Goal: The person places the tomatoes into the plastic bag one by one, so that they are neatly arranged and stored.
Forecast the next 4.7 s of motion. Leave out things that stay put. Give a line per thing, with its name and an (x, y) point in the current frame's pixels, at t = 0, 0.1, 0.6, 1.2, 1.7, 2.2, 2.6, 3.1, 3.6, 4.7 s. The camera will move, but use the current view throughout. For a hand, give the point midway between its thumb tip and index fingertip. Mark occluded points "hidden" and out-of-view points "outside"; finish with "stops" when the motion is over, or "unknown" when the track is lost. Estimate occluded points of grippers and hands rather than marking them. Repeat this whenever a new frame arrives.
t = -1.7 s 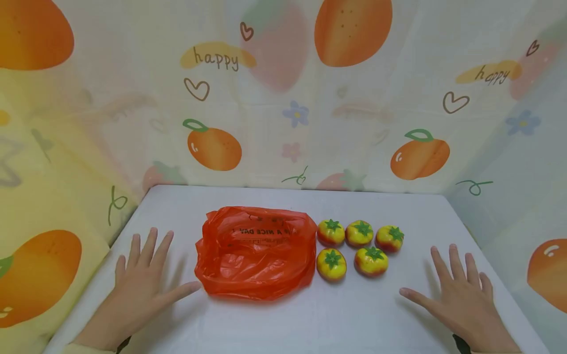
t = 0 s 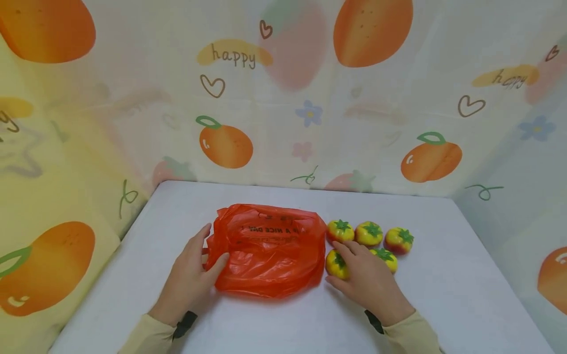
yellow-red tomato: (338, 265) (338, 265) (340, 262) (311, 217) (250, 222) (245, 229) (248, 231) stops
left hand: (215, 239) (215, 239) (211, 240) (211, 242) (208, 243) stops
right hand: (325, 261) (325, 262) (327, 257) (297, 216) (236, 221) (232, 229) (235, 231) (235, 232) (240, 228) (364, 254)

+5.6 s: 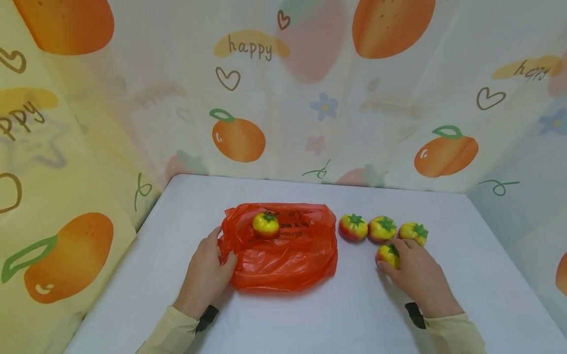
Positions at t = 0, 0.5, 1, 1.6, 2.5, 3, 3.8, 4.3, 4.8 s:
yellow-red tomato: (391, 258) (381, 244) (334, 212) (287, 217) (289, 221) stops
right hand: (379, 253) (367, 240) (323, 209) (277, 214) (279, 219) stops

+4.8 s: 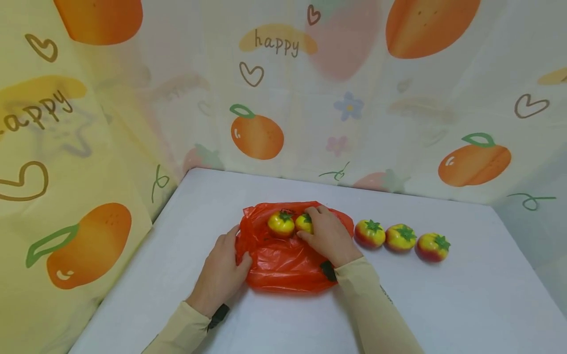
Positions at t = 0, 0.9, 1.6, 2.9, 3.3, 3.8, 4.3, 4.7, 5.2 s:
yellow-red tomato: (432, 247) hidden (435, 245) (438, 243) (437, 237) (405, 227) (344, 220) (295, 230) (274, 248)
right hand: (296, 223) (400, 225) (421, 236) (423, 237) (422, 232) (389, 222) (328, 217) (281, 229) (261, 248)

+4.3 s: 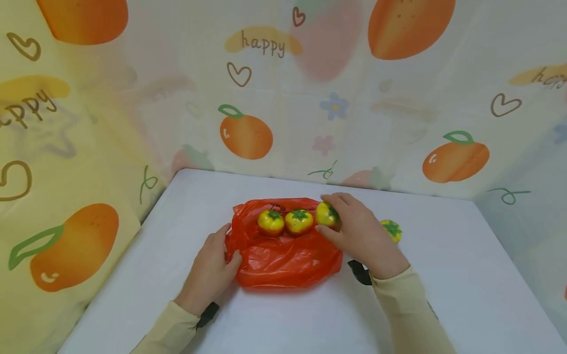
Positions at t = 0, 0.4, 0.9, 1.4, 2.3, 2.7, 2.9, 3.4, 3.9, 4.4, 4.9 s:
yellow-red tomato: (329, 216) (281, 226) (262, 245) (258, 253) (257, 255) (262, 253) stops
right hand: (314, 213) (267, 226) (248, 245) (245, 253) (245, 255) (254, 247) (282, 238) (361, 219) (376, 222) (372, 227) (371, 228)

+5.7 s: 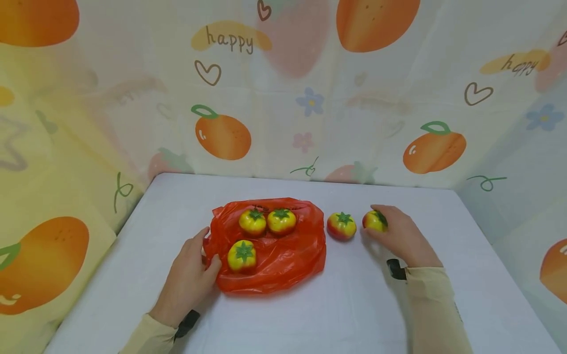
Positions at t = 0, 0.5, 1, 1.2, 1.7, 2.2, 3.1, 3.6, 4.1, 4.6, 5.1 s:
yellow-red tomato: (376, 222) (366, 218) (312, 215) (288, 219) (265, 240) (268, 255) (272, 265) (271, 265) (275, 262) stops
right hand: (362, 218) (351, 214) (298, 214) (274, 218) (250, 238) (254, 255) (258, 266) (258, 265) (262, 248) (315, 214) (329, 215)

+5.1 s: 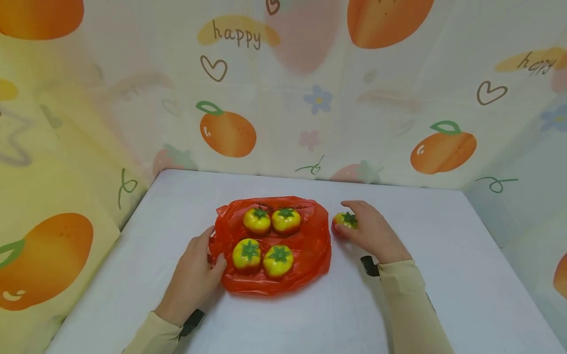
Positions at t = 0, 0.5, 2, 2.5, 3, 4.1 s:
yellow-red tomato: (346, 225) (345, 225) (340, 216) (277, 213) (273, 230) (307, 239)
right hand: (333, 215) (333, 217) (324, 212) (264, 211) (259, 227) (292, 237)

